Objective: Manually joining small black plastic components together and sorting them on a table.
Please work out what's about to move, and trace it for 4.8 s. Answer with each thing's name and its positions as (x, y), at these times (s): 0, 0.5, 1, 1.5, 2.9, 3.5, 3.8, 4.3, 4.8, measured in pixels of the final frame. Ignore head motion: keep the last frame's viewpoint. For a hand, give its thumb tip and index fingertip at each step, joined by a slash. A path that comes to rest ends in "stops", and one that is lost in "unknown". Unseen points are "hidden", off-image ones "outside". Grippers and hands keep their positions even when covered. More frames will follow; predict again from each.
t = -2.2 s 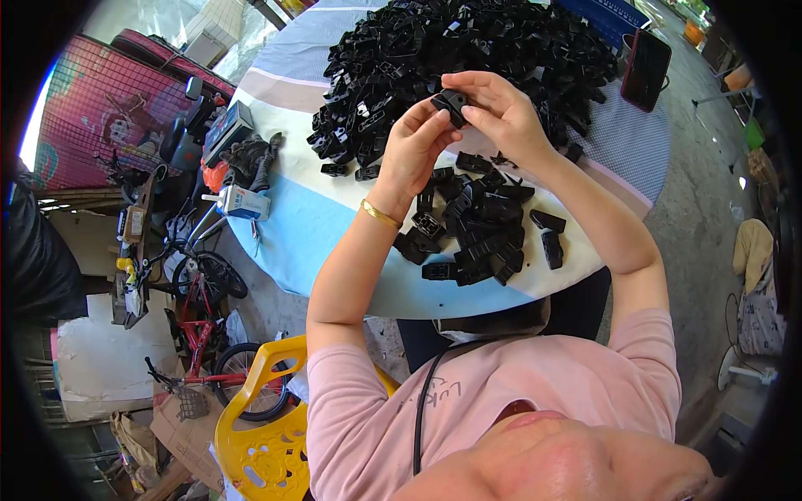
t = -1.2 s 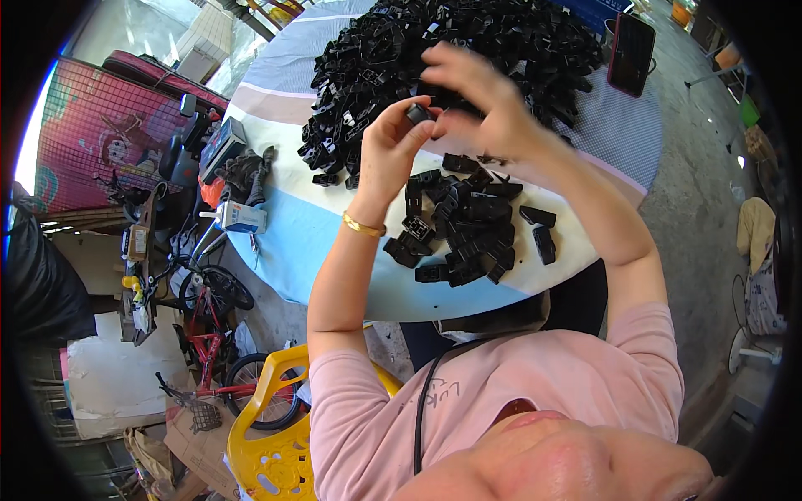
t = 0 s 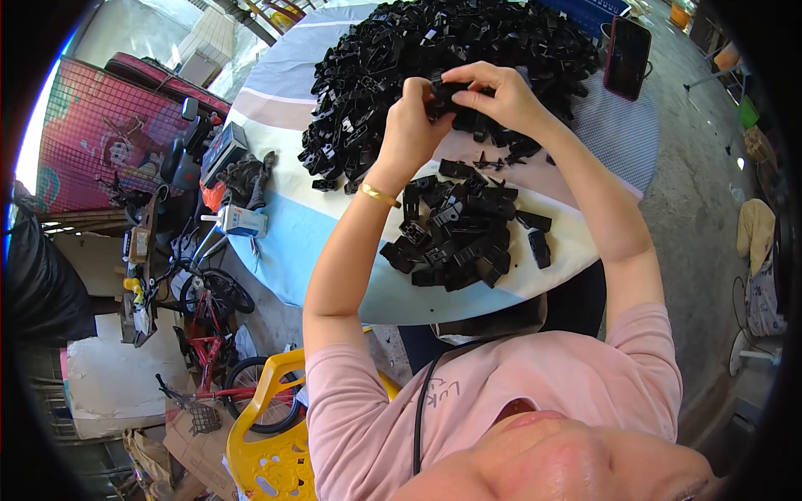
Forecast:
black plastic component: (446, 94) (436, 121) hidden hidden hidden hidden hidden hidden hidden
black plastic component: hidden hidden hidden (475, 60) (428, 112) (423, 121) (418, 139) hidden hidden
bunch of black plastic components: (454, 257) (454, 257) (454, 257) (454, 257) (454, 257) (454, 257) (454, 257) (468, 263) (479, 279)
left hand: (446, 108)/(435, 93) (424, 115)/(420, 102) (471, 165)/(471, 147) (459, 130)/(460, 112) (426, 133)/(426, 112) (425, 131)/(425, 113) (403, 130)/(415, 128) (467, 308)/(438, 240) (469, 310)/(471, 280)
right hand: (458, 95)/(446, 72) (440, 128)/(435, 111) (452, 49)/(439, 33) (474, 73)/(472, 58) (440, 130)/(437, 103) (439, 136)/(432, 113) (456, 153)/(445, 119) (489, 291)/(488, 230) (518, 285)/(520, 261)

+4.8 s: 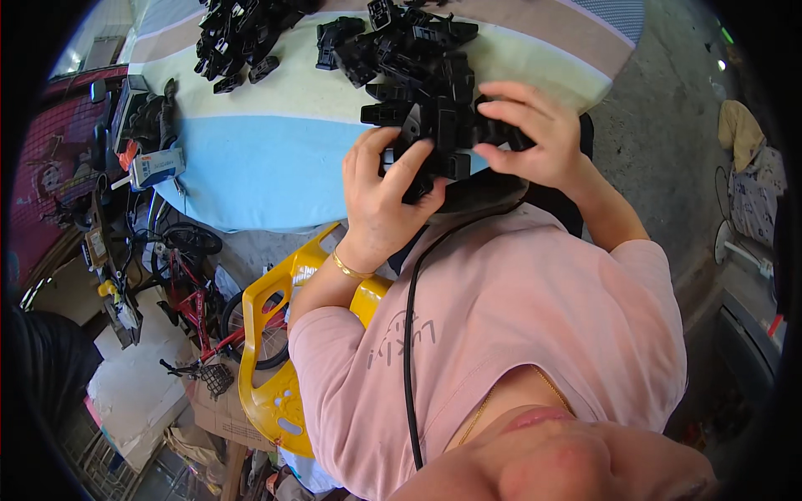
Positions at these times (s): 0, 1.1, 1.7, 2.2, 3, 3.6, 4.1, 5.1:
bunch of black plastic components: (414, 60) (414, 60) (414, 60) (419, 105) (498, 184) hidden hidden hidden
bunch of black plastic components: hidden hidden hidden hidden (414, 77) (414, 77) (394, 94) hidden
left hand: (434, 182)/(428, 142) (478, 205)/(495, 190) (470, 204)/(472, 193) (428, 147)/(375, 63) (471, 217)/(487, 204) (489, 209)/(494, 191) (360, 82)/(341, 46) (473, 190)/(485, 179)
right hand: (492, 142)/(491, 109) (492, 132)/(473, 135) (521, 202)/(519, 199) (444, 141)/(421, 60) (505, 195)/(497, 190) (484, 95)/(465, 70) (413, 154)/(376, 90) (496, 183)/(492, 172)

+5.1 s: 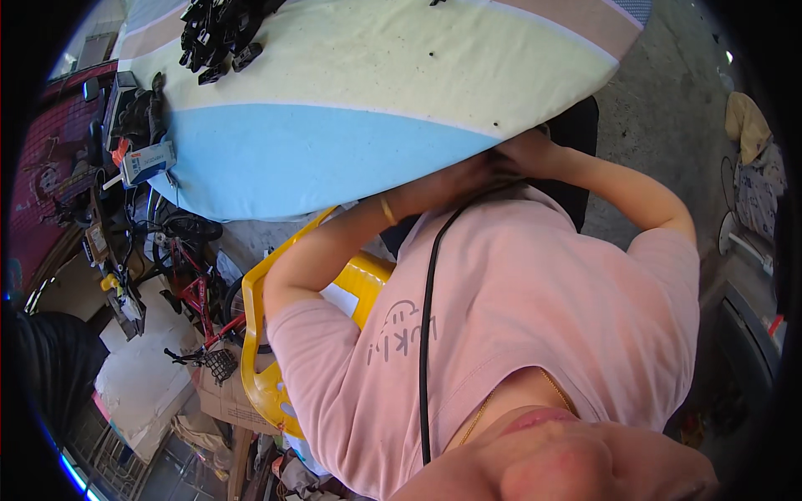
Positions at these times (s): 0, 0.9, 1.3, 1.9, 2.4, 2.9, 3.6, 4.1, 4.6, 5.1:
black plastic component: hidden hidden hidden outside outside outside (370, 34) (426, 98) stops
left hand: (470, 175)/(482, 162) (260, 46)/(248, 32) outside outside outside outside (386, 36)/(387, 17) (334, 1)/outside (321, 22)/(301, 15) outside
right hand: (494, 166)/(489, 155) outside outside outside outside outside outside outside outside outside

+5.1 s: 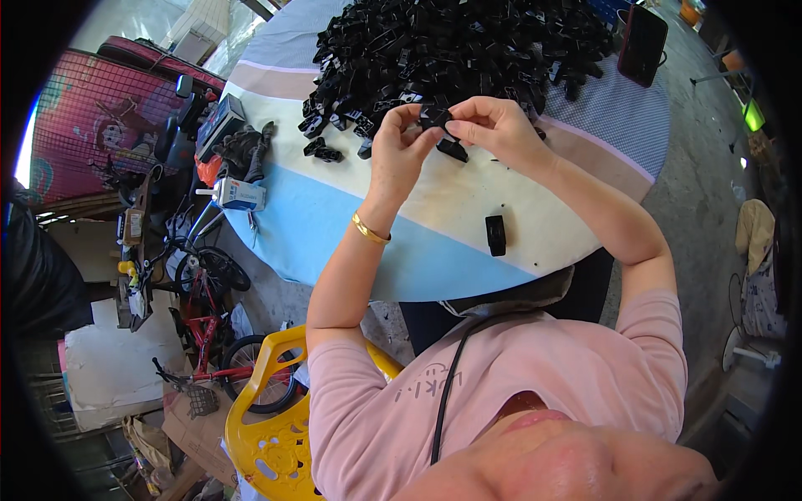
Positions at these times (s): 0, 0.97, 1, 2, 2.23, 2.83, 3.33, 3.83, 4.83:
black plastic component: (435, 118) (443, 126) (442, 127) (483, 212) stops
black plastic component: hidden hidden hidden (453, 88) (448, 98) (433, 113) (440, 118) (479, 189) (468, 223)
left hand: (438, 130)/(420, 107) (450, 131)/(435, 106) (448, 130)/(435, 106) (445, 149)/(443, 130) (433, 123)/(437, 116) (439, 128)/(437, 116) (442, 129)/(432, 104) (487, 198)/(491, 179) (439, 117)/(438, 94)
right hand: (451, 127)/(452, 123) (450, 142)/(460, 127) (449, 145)/(457, 126) (483, 79)/(471, 62) (467, 112)/(451, 84) (455, 127)/(446, 98) (457, 136)/(445, 107) (524, 44)/(514, 26) (456, 126)/(456, 112)

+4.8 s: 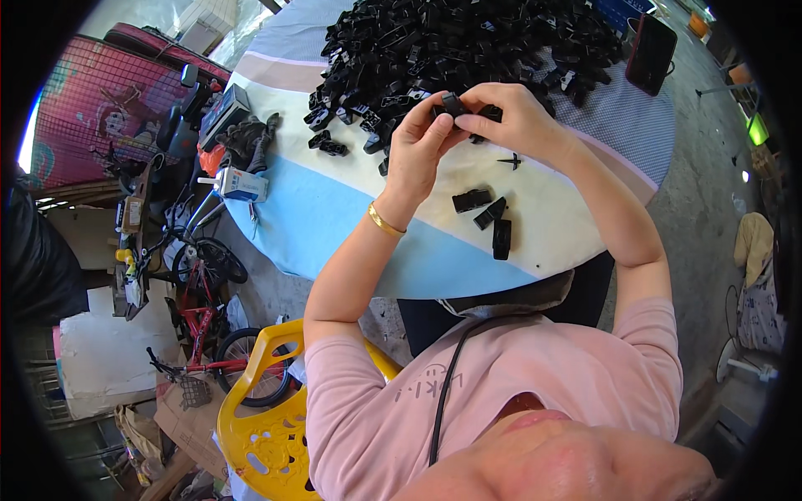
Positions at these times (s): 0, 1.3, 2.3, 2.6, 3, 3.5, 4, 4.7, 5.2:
black plastic component: (452, 106) (465, 161) (470, 203) stops
black plastic component: hidden hidden (442, 116) (446, 120) (439, 117) (450, 114) (488, 164) (487, 186) (487, 186)
black plastic component: hidden hidden hidden hidden hidden hidden hidden (449, 124) (444, 108)
left hand: (449, 114)/(448, 92) (479, 175)/(483, 158) (447, 124)/(443, 104) (459, 131)/(457, 110) (465, 127)/(461, 105) (465, 126)/(455, 103) (487, 168)/(494, 154) (462, 133)/(444, 113) (447, 120)/(437, 91)
right hand: (465, 124)/(466, 110) (526, 58)/(518, 49) (482, 14)/outside (476, 12)/(476, 2) (478, 63)/(467, 50) (467, 107)/(471, 104) (517, 20)/(514, 14) (504, 58)/(484, 41) (464, 120)/(458, 99)

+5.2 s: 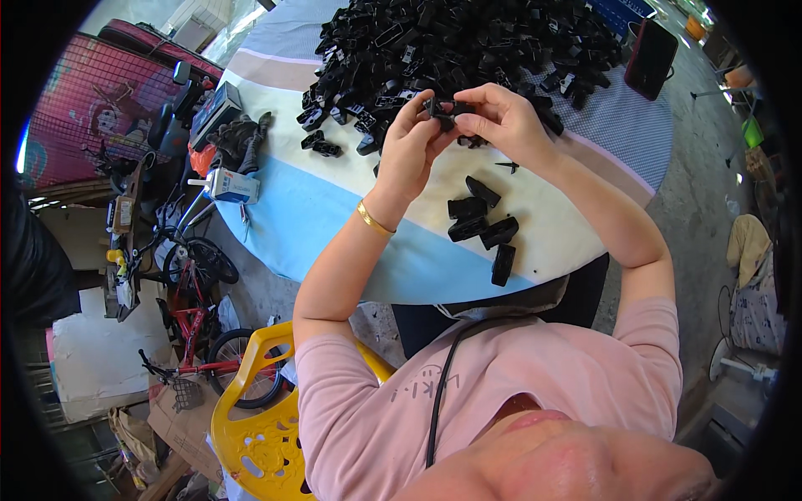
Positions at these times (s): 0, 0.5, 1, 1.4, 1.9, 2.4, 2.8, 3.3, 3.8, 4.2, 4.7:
black plastic component: (441, 110) (445, 105) (446, 115) (442, 120) (468, 185) stops
black plastic component: hidden hidden hidden hidden (533, 49) (476, 75) (452, 96) (451, 102) (462, 148) (527, 199) (527, 199)
black plastic component: hidden hidden hidden hidden hidden hidden hidden hidden hidden (517, 123) (469, 111)
black plastic component: hidden hidden hidden hidden hidden hidden hidden hidden hidden (530, 36) (488, 58)
left hand: (444, 122)/(433, 92) (450, 121)/(439, 98) (435, 109)/(441, 96) (430, 109)/(436, 98) (482, 166)/(477, 150) (464, 115)/(460, 106) (449, 112)/(451, 96) (450, 114)/(450, 96) (473, 150)/(475, 142) (501, 156)/(522, 137) (468, 115)/(477, 102)
right hand: (462, 122)/(455, 100) (464, 119)/(462, 102) (453, 136)/(457, 111) (448, 136)/(449, 112) (530, 47)/(533, 29) (489, 78)/(481, 58) (467, 104)/(461, 82) (466, 118)/(461, 92) (505, 44)/(499, 29) (546, 39)/(533, 24) (499, 56)/(487, 36)

